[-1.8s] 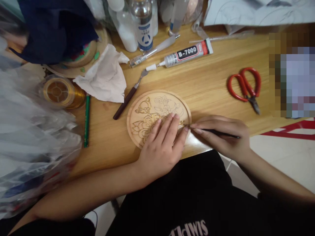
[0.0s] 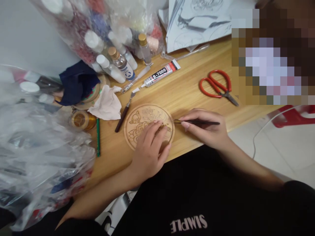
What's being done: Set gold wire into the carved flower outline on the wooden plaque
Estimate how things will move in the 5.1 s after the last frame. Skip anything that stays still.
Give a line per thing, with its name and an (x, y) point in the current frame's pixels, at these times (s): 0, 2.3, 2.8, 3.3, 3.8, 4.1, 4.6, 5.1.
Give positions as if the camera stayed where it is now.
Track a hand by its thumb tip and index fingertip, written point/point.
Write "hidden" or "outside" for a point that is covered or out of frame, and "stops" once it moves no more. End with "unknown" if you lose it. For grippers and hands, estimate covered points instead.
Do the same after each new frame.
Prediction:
black tweezers: (197, 122) (220, 105) (255, 131) hidden (260, 205) (254, 199) (258, 199) hidden
right hand: (182, 125)/(180, 122) (214, 102)/(202, 95) (238, 133)/(232, 124) unknown

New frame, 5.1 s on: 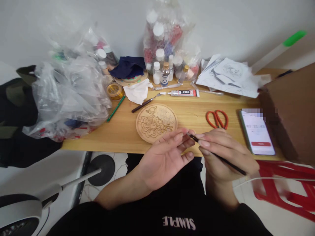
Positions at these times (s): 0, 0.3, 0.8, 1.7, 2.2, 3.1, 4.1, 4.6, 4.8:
black tweezers: (218, 156) (220, 154) (223, 150) (225, 152) (225, 150) (229, 154) (239, 159) (233, 164) (231, 165)
left hand: (185, 134)/(185, 132) (186, 134)/(185, 132) (187, 136)/(187, 132) (189, 136)/(189, 133) (190, 137)/(190, 135) (192, 138)/(191, 134) (195, 145)/(195, 142) (191, 143)/(190, 145) (191, 144)/(192, 146)
right hand: (197, 148)/(203, 145) (199, 145)/(204, 144) (204, 142)/(208, 140) (204, 144)/(210, 141) (205, 146)/(211, 142) (206, 145)/(213, 142) (211, 147)/(223, 145) (210, 155)/(218, 152) (207, 157)/(214, 154)

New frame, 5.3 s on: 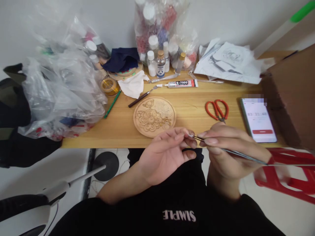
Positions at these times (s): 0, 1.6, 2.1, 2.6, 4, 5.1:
black tweezers: (228, 151) hidden hidden hidden (205, 91) (227, 101)
left hand: (187, 134)/(188, 135) (193, 135)/(191, 135) (193, 136)/(190, 134) (192, 122)/(189, 122) (169, 92)/(168, 93) (124, 115)/(118, 129)

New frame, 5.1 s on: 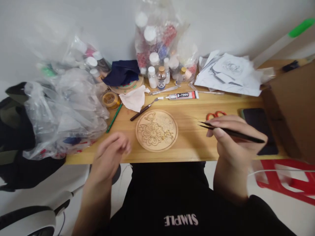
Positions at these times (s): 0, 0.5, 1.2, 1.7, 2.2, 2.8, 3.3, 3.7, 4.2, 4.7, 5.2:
black tweezers: (231, 132) (214, 139) (207, 148) (180, 143) (189, 132) (172, 112) (173, 112) (173, 113) (169, 116) (169, 116) (170, 119)
round wooden plaque with flower design: (157, 130) (157, 130) (157, 130) (155, 136) (164, 137) (168, 147) stops
left hand: (129, 140)/(123, 154) (121, 177)/(114, 189) (148, 162)/(149, 147) (173, 174)/(178, 162) (148, 122)/(152, 119) (153, 127)/(156, 118) (154, 127)/(157, 116) (154, 128)/(156, 115) (153, 126)/(155, 115) (154, 127)/(156, 116) (153, 131)/(157, 122)
right hand: (209, 127)/(215, 123) (200, 134)/(200, 134) (198, 142)/(194, 138) (175, 142)/(169, 133) (179, 131)/(173, 125) (166, 115)/(164, 108) (165, 115)/(164, 108) (165, 116)/(164, 108) (163, 119)/(157, 115) (162, 120)/(159, 117) (162, 124)/(159, 122)

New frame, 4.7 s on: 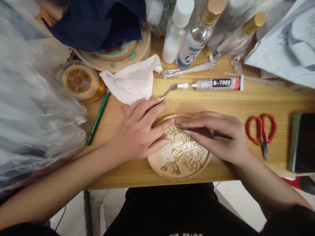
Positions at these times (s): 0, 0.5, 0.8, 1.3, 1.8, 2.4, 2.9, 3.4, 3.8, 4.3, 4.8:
black tweezers: (204, 131) (210, 141) (203, 139) (203, 136) stops
left hand: (169, 140)/(173, 121) (167, 146)/(173, 130) stops
right hand: (188, 134)/(184, 129) (190, 144)/(186, 142) (187, 143)/(181, 140) (186, 139)/(180, 137) (186, 140)/(179, 138) (186, 141)/(182, 138) stops

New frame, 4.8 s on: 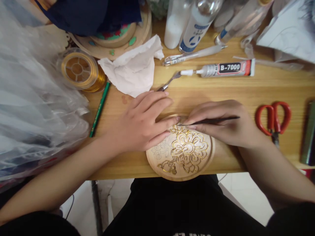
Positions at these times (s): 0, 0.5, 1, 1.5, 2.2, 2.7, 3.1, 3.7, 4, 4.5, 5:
black tweezers: (209, 121) (212, 122) (210, 122) (210, 124) (212, 122) (210, 126) (211, 124) (219, 119) (211, 122) (210, 125) (218, 121)
right hand: (191, 131)/(187, 128) (191, 132)/(187, 130) (190, 129)/(186, 128) (190, 131)/(186, 129) (191, 130)/(188, 128) (190, 132)/(186, 130) (191, 133)/(187, 131) (195, 132)/(193, 128) (192, 130)/(187, 127) (189, 131)/(186, 129) (197, 135)/(194, 132)

